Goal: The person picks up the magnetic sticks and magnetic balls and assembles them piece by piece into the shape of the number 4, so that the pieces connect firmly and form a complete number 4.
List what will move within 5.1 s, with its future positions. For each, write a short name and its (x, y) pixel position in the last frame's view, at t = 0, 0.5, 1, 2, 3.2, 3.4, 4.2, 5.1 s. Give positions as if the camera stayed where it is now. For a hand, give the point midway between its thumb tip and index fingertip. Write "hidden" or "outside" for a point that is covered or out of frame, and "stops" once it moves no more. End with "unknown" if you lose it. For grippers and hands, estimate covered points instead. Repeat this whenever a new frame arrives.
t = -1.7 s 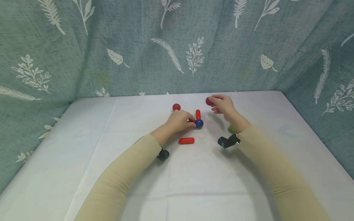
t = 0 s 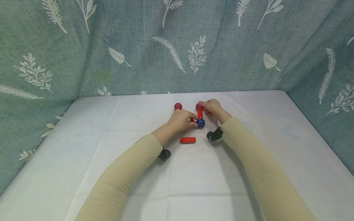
red magnetic stick: (188, 141) (188, 141) (188, 141) (188, 140) (204, 138) (204, 138) (202, 133) (201, 133)
right hand: (195, 105) (196, 104) (201, 102) (183, 141) (197, 140) (200, 142) (195, 136) (194, 136)

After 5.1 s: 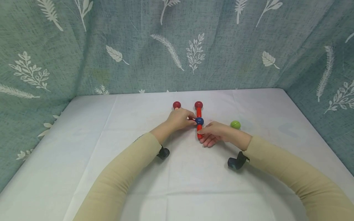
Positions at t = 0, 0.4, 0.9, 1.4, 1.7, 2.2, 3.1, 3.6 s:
green magnetic ball: (236, 125) (236, 125) (236, 125) (234, 127) (233, 129) (217, 139) (202, 144) (202, 143)
right hand: (192, 134) (196, 132) (222, 117) (224, 125) (224, 126) (209, 138) (193, 146) (192, 146)

